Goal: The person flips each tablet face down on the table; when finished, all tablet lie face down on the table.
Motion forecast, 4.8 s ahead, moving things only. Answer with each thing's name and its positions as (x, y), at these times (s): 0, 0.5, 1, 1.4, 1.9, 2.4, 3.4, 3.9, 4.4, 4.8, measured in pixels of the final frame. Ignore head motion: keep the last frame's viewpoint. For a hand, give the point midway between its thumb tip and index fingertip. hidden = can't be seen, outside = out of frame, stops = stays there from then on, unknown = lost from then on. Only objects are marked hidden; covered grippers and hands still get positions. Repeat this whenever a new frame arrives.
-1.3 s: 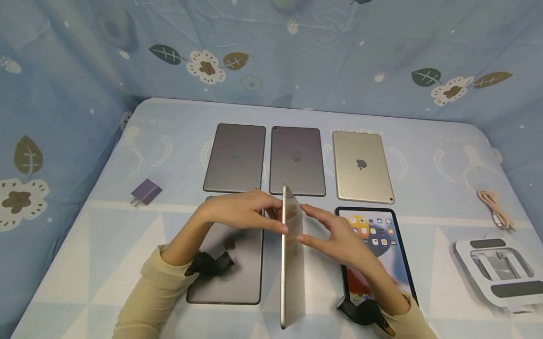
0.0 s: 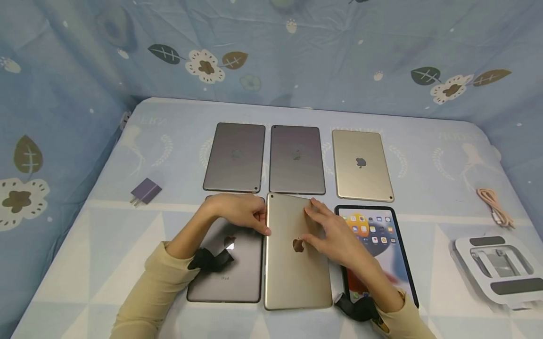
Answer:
gray tablet with lit screen and black bezel: (374, 253) (374, 253) (374, 253) (374, 253) (374, 253) (375, 255) (382, 256) (395, 256) (407, 257) (411, 257)
left hand: (258, 234) (266, 233) (269, 228) (271, 227) (316, 233) (342, 246) (343, 257) (358, 255) (366, 255) (368, 257)
right hand: (302, 222) (307, 225) (308, 229) (310, 234) (353, 221) (389, 232) (397, 234) (414, 233) (424, 231) (429, 229)

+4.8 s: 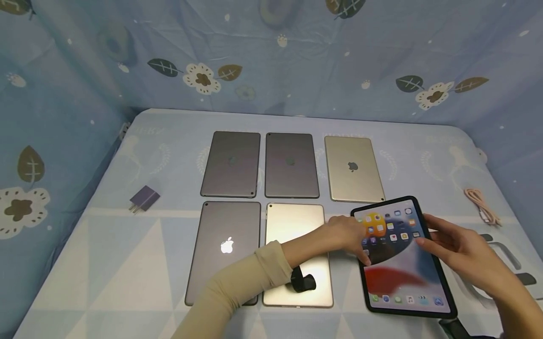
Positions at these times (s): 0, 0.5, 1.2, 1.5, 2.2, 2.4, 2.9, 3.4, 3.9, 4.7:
gray tablet with lit screen and black bezel: (401, 254) (403, 255) (399, 255) (394, 254) (382, 253) (379, 252) (359, 252) (361, 257) (372, 260) (372, 258)
left hand: (362, 256) (362, 257) (370, 256) (380, 251) (373, 239) (370, 240) (348, 245) (335, 250) (333, 257) (337, 253)
right hand: (418, 227) (419, 229) (413, 226) (406, 223) (389, 230) (383, 235) (363, 239) (364, 244) (373, 248) (371, 248)

